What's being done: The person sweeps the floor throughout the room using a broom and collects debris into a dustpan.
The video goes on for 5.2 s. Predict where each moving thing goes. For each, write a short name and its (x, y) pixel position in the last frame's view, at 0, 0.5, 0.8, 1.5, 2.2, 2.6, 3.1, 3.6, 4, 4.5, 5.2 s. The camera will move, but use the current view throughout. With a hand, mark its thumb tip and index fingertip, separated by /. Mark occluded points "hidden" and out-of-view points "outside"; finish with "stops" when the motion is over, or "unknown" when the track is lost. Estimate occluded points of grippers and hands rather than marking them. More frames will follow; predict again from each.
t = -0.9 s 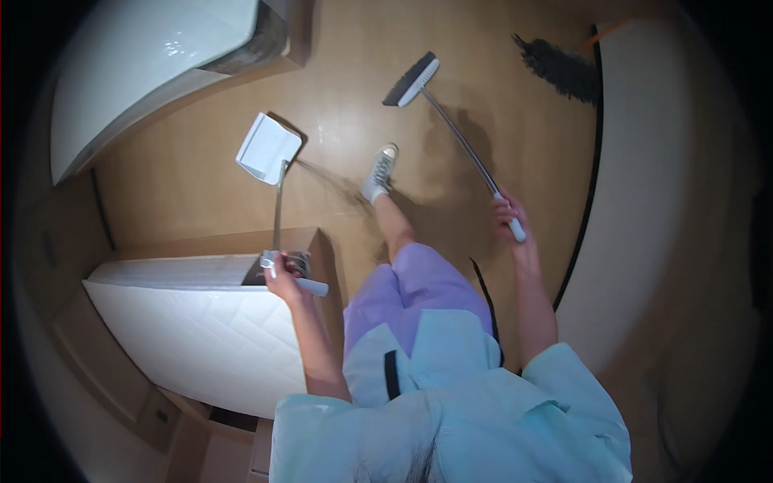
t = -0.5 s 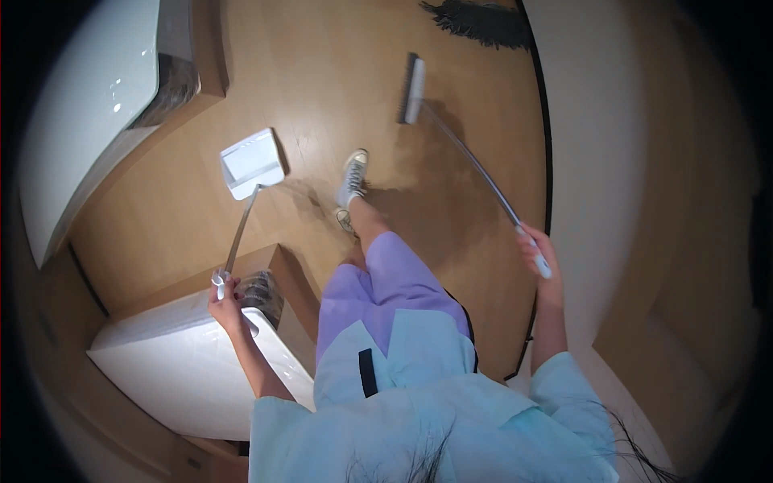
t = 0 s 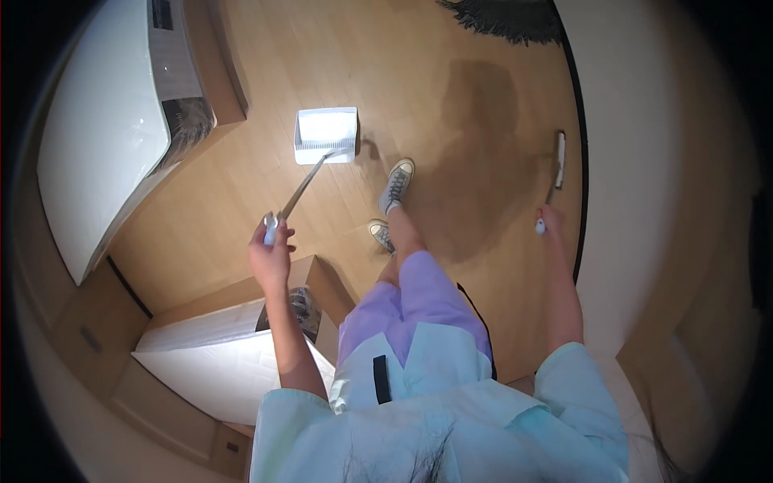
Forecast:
white long-handled dustpan: (326, 136) (412, 119) (405, 107) outside hidden hidden hidden hidden hidden hidden hidden
broom with metal handle: (559, 162) (396, 85) (384, 101) outside outside outside hidden hidden hidden hidden hidden
left hand: (296, 222)/(286, 217) (402, 201)/(383, 199) (417, 193)/(397, 190) (319, 94)/(298, 90) unknown
right hand: (546, 200)/(548, 207) (495, 208)/(496, 200) (520, 200)/(511, 196) (505, 86)/(509, 89) (436, 2)/outside outside unknown

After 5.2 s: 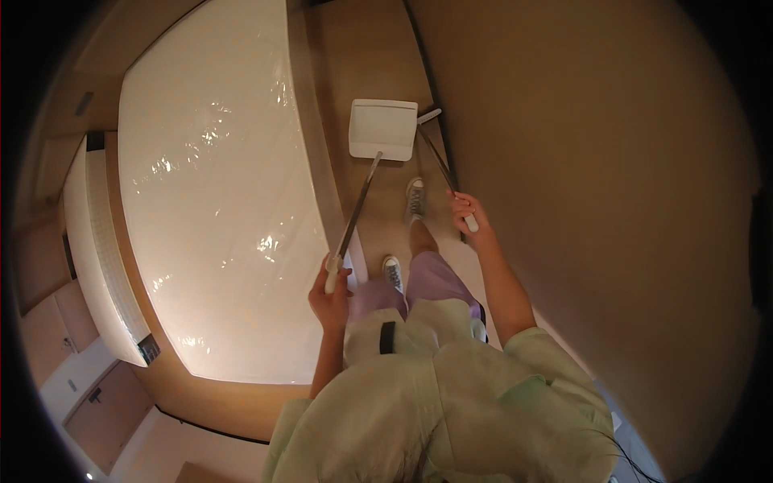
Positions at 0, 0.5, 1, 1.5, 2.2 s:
white long-handled dustpan: (383, 130) (370, 53) (342, 16) (337, 10) (353, 3)
broom with metal handle: (425, 118) (421, 76) outside outside (361, 18)
left hand: (345, 274)/(333, 257) (350, 166)/(335, 157) (332, 86)/(321, 83) (339, 46)/(327, 44) (354, 23)/(344, 21)
right hand: (460, 198)/(455, 197) (462, 128)/(473, 134) (429, 25)/(432, 27) (428, 9)/(430, 10) (427, 70)/(423, 67)

